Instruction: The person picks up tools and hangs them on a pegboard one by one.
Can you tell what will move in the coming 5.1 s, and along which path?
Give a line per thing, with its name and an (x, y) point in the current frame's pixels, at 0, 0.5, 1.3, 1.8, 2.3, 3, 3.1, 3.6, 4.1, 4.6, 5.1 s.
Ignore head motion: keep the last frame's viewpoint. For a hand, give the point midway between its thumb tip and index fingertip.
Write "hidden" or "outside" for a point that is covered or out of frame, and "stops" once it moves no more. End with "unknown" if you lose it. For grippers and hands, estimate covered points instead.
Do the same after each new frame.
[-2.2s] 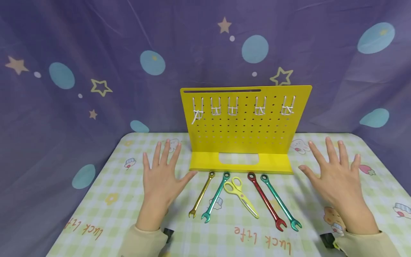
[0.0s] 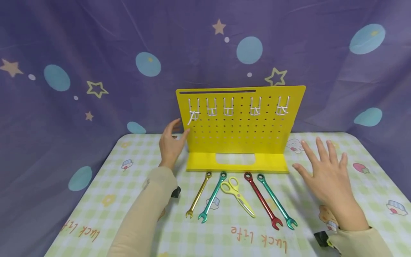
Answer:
large green wrench: (277, 202) (277, 202) (277, 202) (277, 202) (277, 202) (277, 199) (279, 199) (280, 197) (281, 188) (282, 179) (286, 165)

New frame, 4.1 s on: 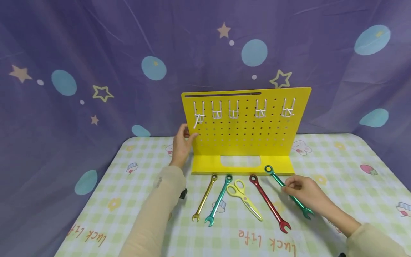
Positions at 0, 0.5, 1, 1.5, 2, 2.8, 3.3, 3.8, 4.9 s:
large green wrench: (288, 191) (289, 182) (293, 167) (296, 158) (299, 147) (298, 138) (294, 135) (292, 134) (286, 130)
right hand: (278, 188) (280, 180) (284, 164) (288, 155) (291, 146) (292, 136) (288, 132) (286, 131) (282, 130)

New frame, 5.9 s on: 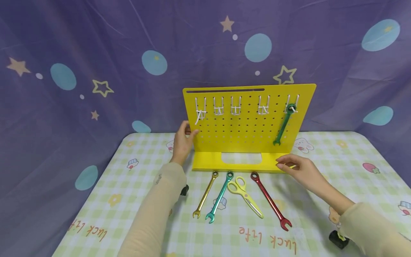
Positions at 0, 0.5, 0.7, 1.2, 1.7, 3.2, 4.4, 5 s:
red wrench: (270, 201) (270, 201) (270, 201) (270, 201) (270, 200) (273, 192) (272, 160) (270, 144)
right hand: (273, 163) (265, 179) (263, 185) (259, 191) (257, 192) (259, 188) (261, 155) (263, 139)

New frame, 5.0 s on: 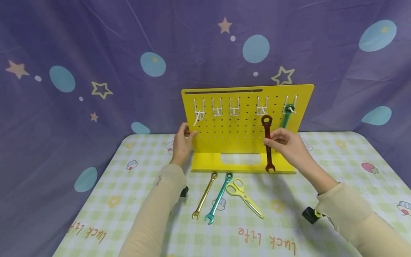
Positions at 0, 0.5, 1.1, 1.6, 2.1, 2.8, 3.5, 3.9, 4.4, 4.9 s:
red wrench: (268, 144) (268, 137) (265, 134) (265, 133) (262, 130) (259, 127) stops
right hand: (261, 139) (261, 132) (259, 129) (258, 128) (257, 126) (260, 129) (258, 152) (248, 170) (241, 187) (241, 194)

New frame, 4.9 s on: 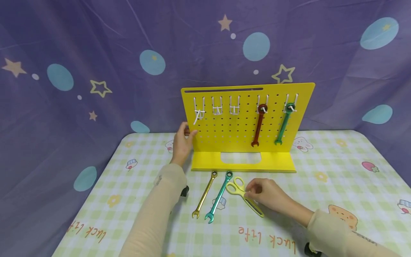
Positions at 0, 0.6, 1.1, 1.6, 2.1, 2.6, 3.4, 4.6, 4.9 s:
yellow scissors: (244, 195) (245, 195) (245, 193) (245, 188) (243, 174) (240, 155) (242, 129) (239, 123) (238, 123)
right hand: (241, 193) (240, 197) (240, 196) (240, 191) (239, 176) (237, 158) (238, 133) (234, 125) (234, 125)

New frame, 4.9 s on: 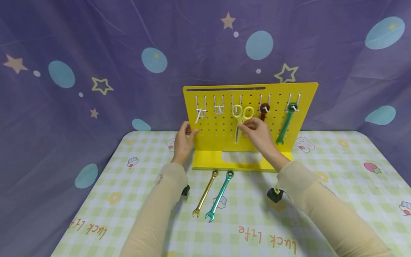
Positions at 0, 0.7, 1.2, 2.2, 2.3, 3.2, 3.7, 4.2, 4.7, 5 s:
left hand: (192, 127) (192, 128) (191, 128) (192, 128) (192, 128) (192, 128) (192, 128) (188, 127) (188, 138) (200, 153)
right hand: (236, 124) (236, 123) (247, 128) (292, 134) (293, 134) (295, 126) (291, 126) stops

